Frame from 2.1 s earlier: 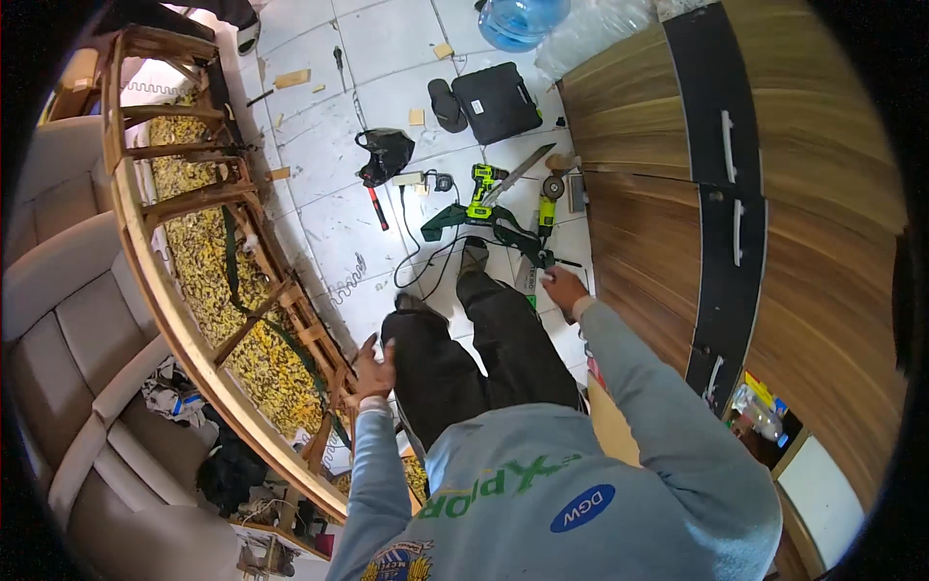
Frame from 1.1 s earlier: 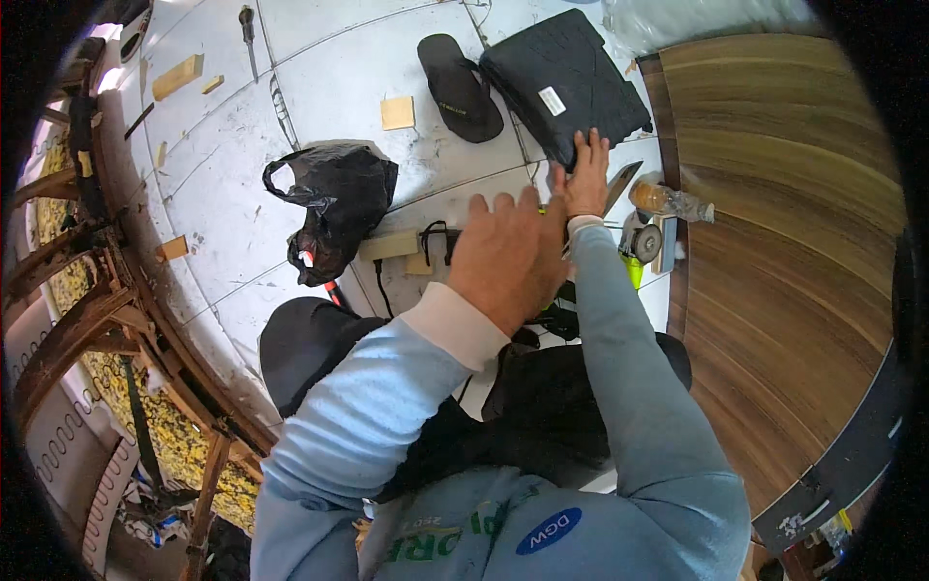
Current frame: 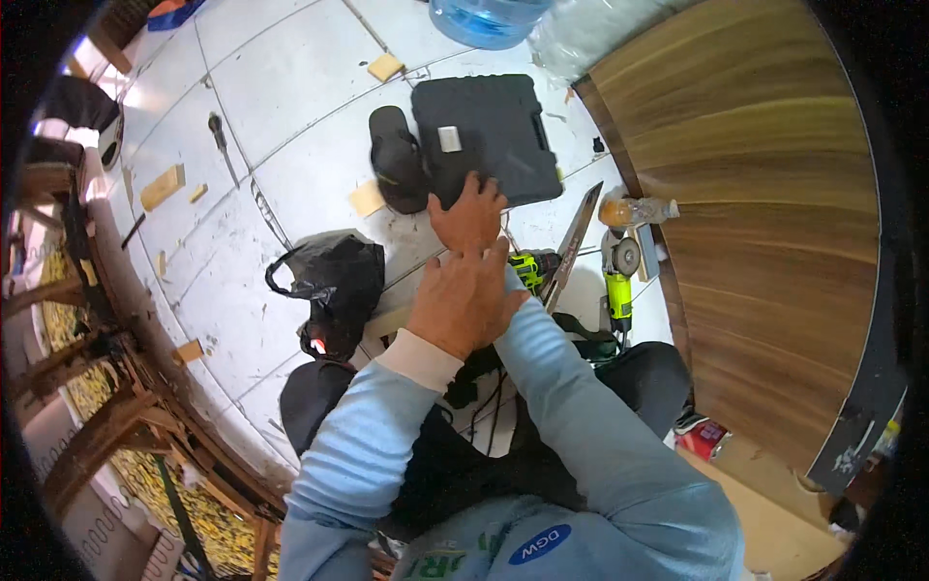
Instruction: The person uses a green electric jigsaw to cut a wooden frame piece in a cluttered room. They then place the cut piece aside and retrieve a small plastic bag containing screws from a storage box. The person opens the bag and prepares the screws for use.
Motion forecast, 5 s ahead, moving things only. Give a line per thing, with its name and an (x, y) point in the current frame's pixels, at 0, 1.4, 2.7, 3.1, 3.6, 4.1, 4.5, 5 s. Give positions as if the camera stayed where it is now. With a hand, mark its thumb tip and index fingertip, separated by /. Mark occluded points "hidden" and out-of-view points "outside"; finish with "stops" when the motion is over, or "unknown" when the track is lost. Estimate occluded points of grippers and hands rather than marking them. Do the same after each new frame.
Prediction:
black plastic tool case: (486, 138) (406, 163) (409, 168) (416, 168) (416, 168) (416, 168) (416, 168) (408, 167)
left hand: (519, 296)/(500, 245) (487, 277)/(464, 239) (330, 188)/(309, 167) (534, 395)/(516, 391) (527, 396)/(508, 391) (523, 397)/(507, 387) (529, 391)/(522, 361) (516, 410)/(525, 382)
right hand: (443, 197)/(490, 174) (481, 197)/(489, 196) (544, 201)/(540, 198) (536, 182)/(543, 179) (463, 203)/(464, 200) (465, 182)/(484, 162) (333, 251)/(315, 232) (302, 208)/(296, 193)

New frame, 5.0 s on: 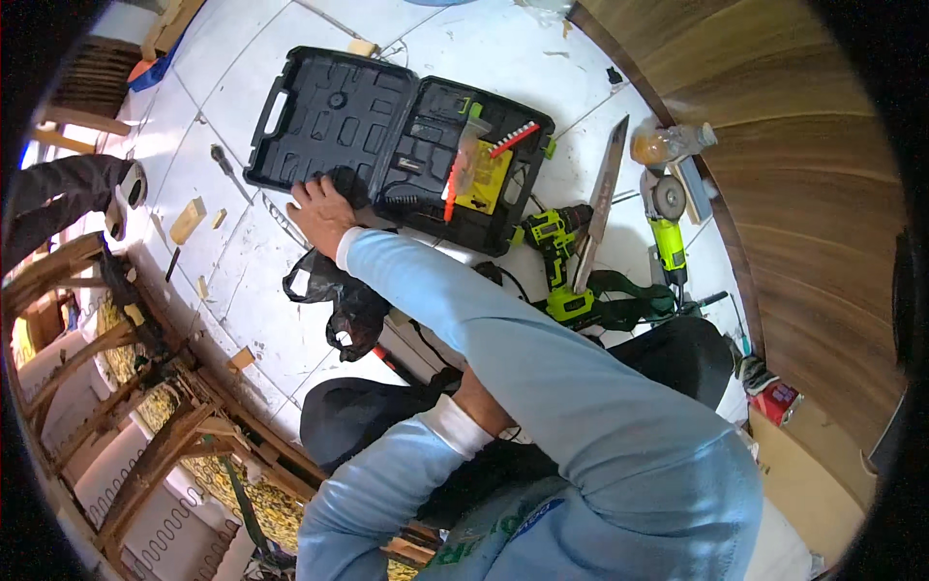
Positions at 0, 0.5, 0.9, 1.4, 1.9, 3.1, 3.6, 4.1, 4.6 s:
black plastic tool case: (399, 147) (403, 139) (454, 157) (503, 60) (576, 55) stops
left hand: (540, 388)/(549, 357) (550, 409)/(554, 367) (555, 477)/(536, 461) (543, 400)/(512, 395) (499, 236)/(478, 200) (465, 578)/(468, 545) outside/(590, 553) outside outside
right hand: (302, 215)/(295, 202) (338, 212)/(332, 197) (421, 248)/(423, 265) (478, 135)/(468, 133) (507, 231)/(495, 232) (713, 541)/(705, 531) unknown

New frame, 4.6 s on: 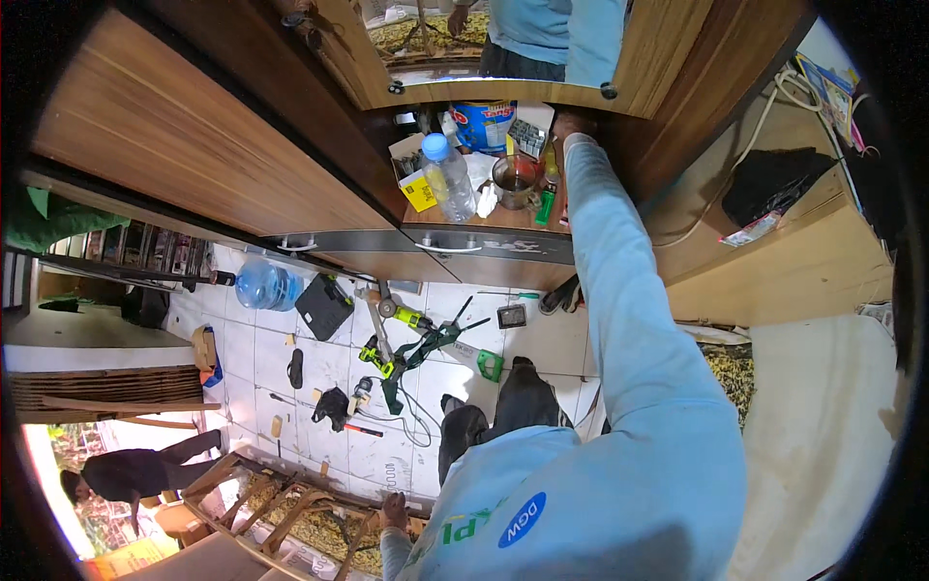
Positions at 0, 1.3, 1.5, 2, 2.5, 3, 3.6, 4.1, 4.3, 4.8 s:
left hand: (402, 495)/(402, 493) (392, 469)/(390, 468) (385, 474)/(383, 472) (407, 488)/(408, 486) (398, 476)/(396, 475) (438, 502)/(443, 502) (385, 474)/(383, 473) (454, 533)/(446, 524) (445, 515)/(437, 510) (408, 470)/(406, 470)
right hand: (542, 115)/(555, 104) (561, 147)/(564, 143) (573, 145)/(578, 141) (570, 217)/(564, 203) (556, 146)/(564, 144) (555, 149)/(565, 144) (553, 140)/(554, 133) (534, 135)/(542, 134) (536, 135)/(545, 134) (548, 130)/(548, 132)

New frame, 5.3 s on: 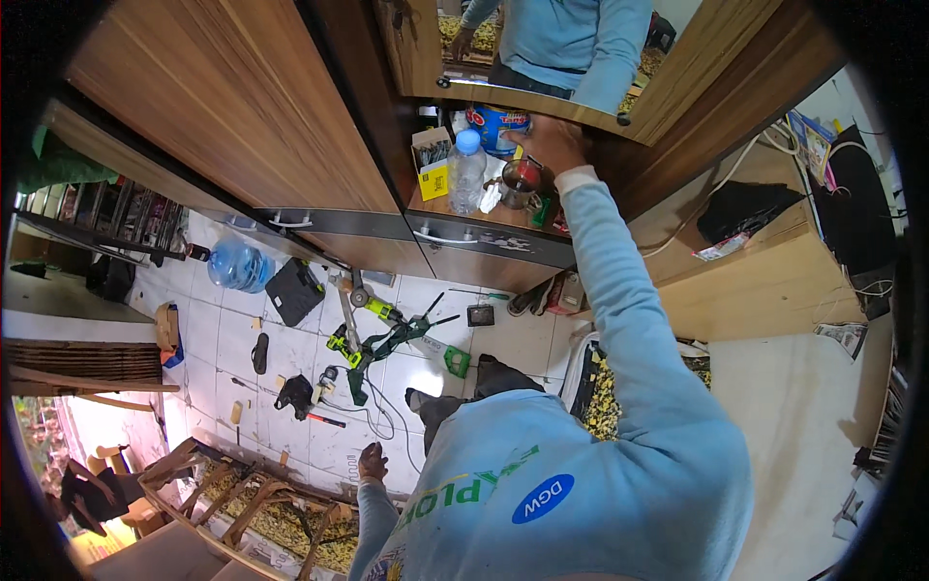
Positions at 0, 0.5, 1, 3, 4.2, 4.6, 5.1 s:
small red carton with open white flap: (530, 155) (531, 160) (574, 163) (565, 183) stops
blue labelled can: (498, 129) (498, 129) (498, 129) (534, 130) (530, 151) stops
left hand: (378, 443)/(376, 442) (393, 454)/(389, 450) (376, 440)/(373, 439) (415, 447)/(411, 442) (371, 479)/(363, 474) (419, 519)/(416, 513) (319, 494)/(322, 493)
right hand: (508, 135)/(525, 113) (525, 144)/(547, 132) (582, 140)/(588, 145) (561, 116)/(563, 98) (492, 379)/(497, 368) (451, 348)/(454, 343) (374, 367)/(377, 355)

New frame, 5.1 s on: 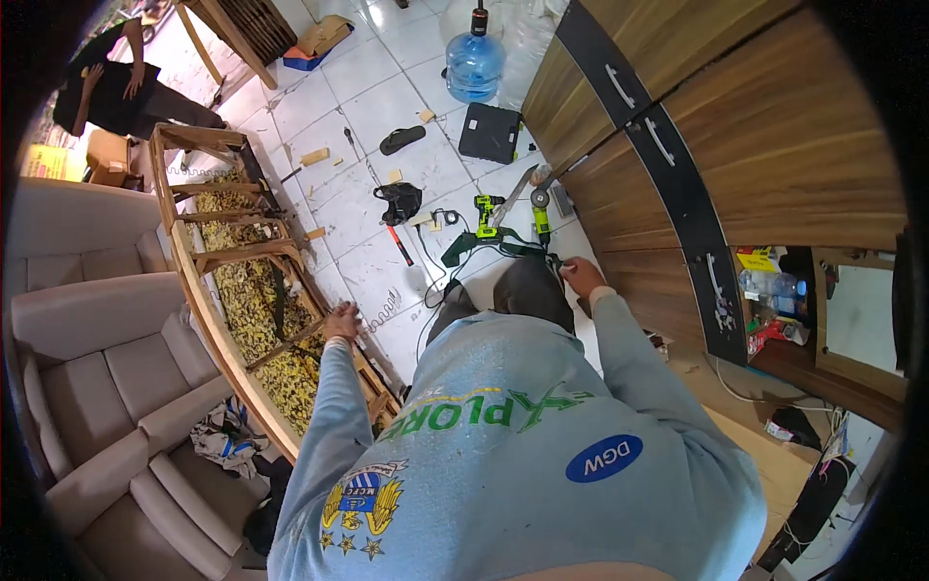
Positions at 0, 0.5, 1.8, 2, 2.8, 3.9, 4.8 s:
left hand: (356, 303)/(353, 303) (386, 352)/(384, 353) (342, 179)/(343, 191) (289, 110)/(290, 118) (309, 52)/(308, 63) outside outside
right hand: (561, 269)/(565, 262) (537, 252)/(539, 255) (554, 178)/(553, 178) (480, 114)/(482, 115) outside outside outside

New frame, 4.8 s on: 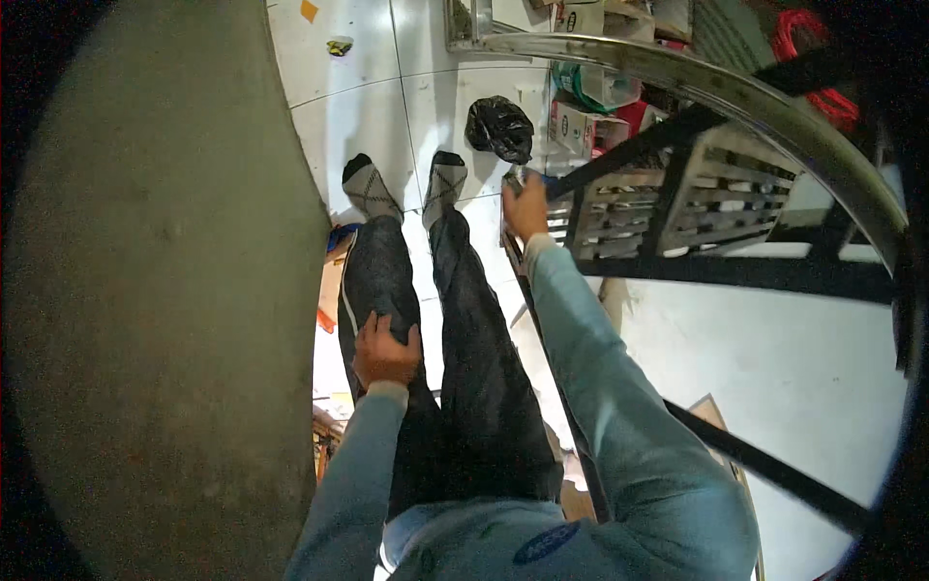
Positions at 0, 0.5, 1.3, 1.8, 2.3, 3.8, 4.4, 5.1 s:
open red and white cardboard box: (585, 135) (584, 136) (427, 110) stops
clear plastic container: hidden hidden (419, 125) (421, 133) (508, 149) (490, 102) stops
small knotted black plastic bag: (499, 129) (499, 129) (499, 129) (499, 129) (499, 129) (433, 127) (437, 180) (431, 163)
left hand: (411, 332)/(385, 315) (414, 338)/(392, 327) (422, 327)/(399, 317) (424, 324)/(403, 316) (429, 324)/(408, 317) (428, 320)/(407, 313) (404, 160)/(422, 157) (403, 149)/(417, 151)
right hand: (503, 188)/(526, 169) (558, 140)/(571, 137) (444, 145)/(443, 128) (443, 127)/(444, 117) (514, 176)/(517, 177) (452, 148)/(455, 143) (446, 202)/(451, 187) (448, 179)/(457, 157)

